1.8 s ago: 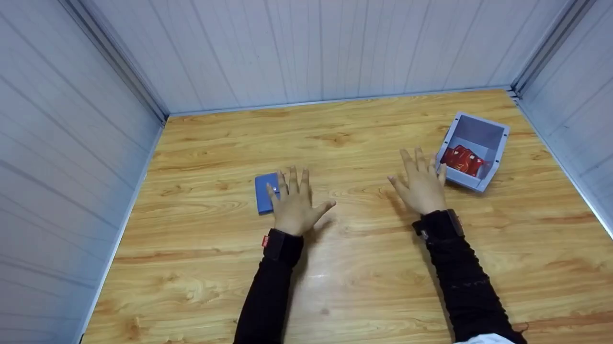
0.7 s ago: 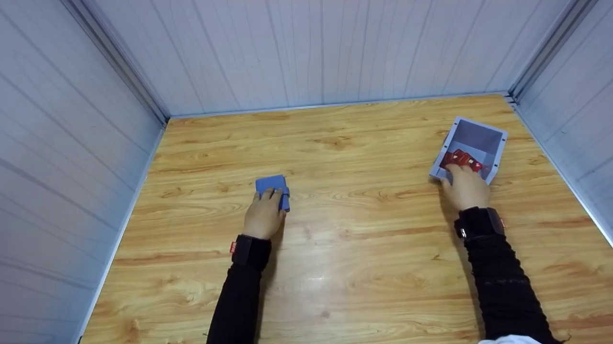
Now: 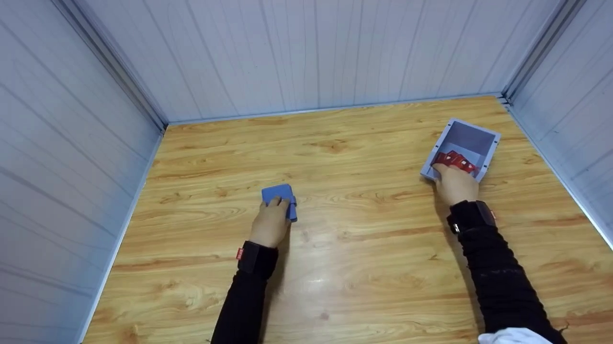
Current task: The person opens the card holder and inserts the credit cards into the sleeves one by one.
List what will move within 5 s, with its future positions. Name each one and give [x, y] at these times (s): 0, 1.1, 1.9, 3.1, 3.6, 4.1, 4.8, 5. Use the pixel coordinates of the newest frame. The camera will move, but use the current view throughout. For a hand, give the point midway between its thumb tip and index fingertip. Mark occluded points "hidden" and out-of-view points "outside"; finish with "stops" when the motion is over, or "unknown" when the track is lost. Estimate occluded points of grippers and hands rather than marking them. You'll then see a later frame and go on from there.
blue card holder: [280, 204] [307, 214] [326, 224] [338, 232] stops
grey plastic bin: [462, 153] [432, 153] [410, 154] [389, 165] stops
left hand: [286, 208] [313, 220] [331, 232] [344, 240] [346, 238] [332, 231] stops
right hand: [432, 171] [402, 171] [382, 173] [363, 188] [364, 188] [354, 204] [341, 230] [339, 231]

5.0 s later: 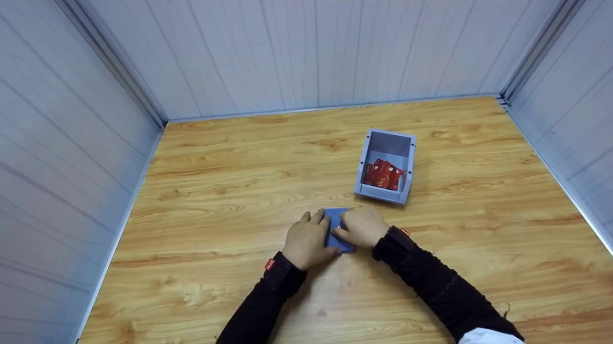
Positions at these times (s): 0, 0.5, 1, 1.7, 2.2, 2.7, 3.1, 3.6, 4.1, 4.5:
left hand: [331, 231] [331, 230] [331, 231] [332, 231] [332, 231] [332, 232] [340, 234] [348, 231] [347, 221] [324, 215]
right hand: [337, 229] [338, 226] [339, 225] [355, 215] [371, 221] [369, 226] stops

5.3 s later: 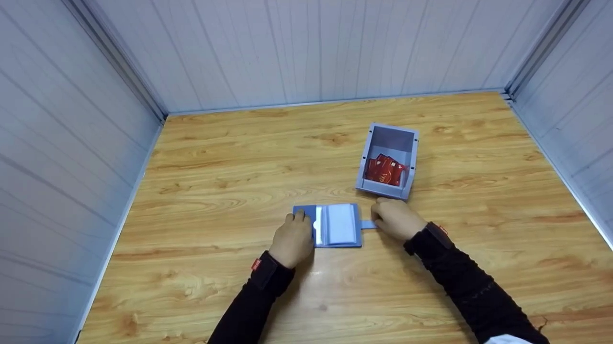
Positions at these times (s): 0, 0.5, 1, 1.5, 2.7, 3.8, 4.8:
right hand: [373, 220] [372, 219] [376, 188] [380, 170] [376, 170] [377, 165] [387, 156]

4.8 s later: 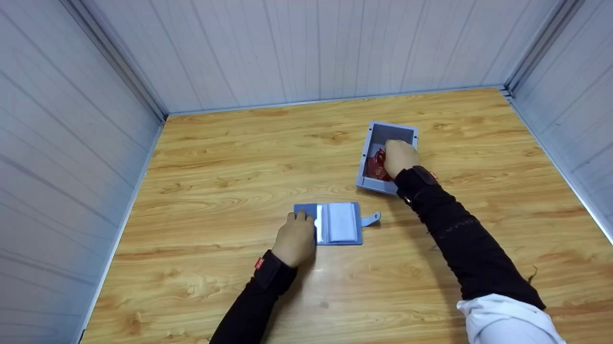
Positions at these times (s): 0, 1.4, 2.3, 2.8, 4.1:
red VIP card: [382, 159] [335, 204] [336, 209] [335, 209] [316, 217]
left hand: [306, 226] [305, 228] [312, 215] [322, 205] [304, 210]
right hand: [386, 154] [338, 197] [340, 202] [340, 203] [350, 213]

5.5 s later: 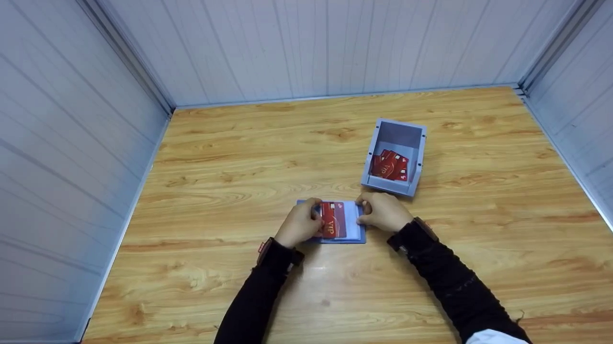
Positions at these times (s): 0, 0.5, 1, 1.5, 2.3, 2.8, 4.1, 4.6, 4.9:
left hand: [318, 209] [327, 209] [326, 206] [318, 220] [317, 226] stops
right hand: [354, 211] [354, 212] [354, 212] [354, 212] [360, 192] [380, 159] [379, 161] [382, 160] [383, 157]

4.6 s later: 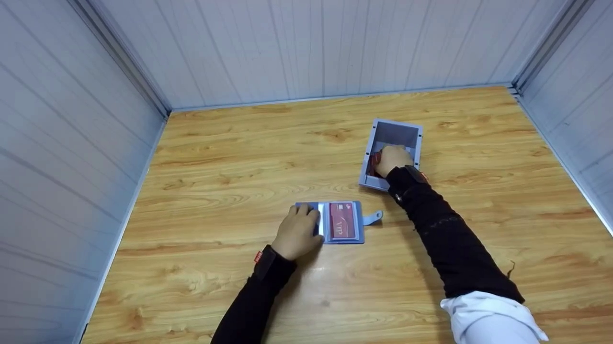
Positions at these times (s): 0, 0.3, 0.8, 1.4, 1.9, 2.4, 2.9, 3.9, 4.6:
red VIP card: hidden hidden hidden [382, 158] [387, 145] [362, 170] [340, 205] [353, 204] [353, 204]
left hand: [315, 228] [315, 227] [314, 227] [315, 227] [316, 227] [315, 226] [315, 226] [314, 225] [338, 221]
right hand: [379, 160] [380, 157] [382, 156] [387, 157] [392, 140] [367, 166] [346, 201] [357, 201] [358, 199]

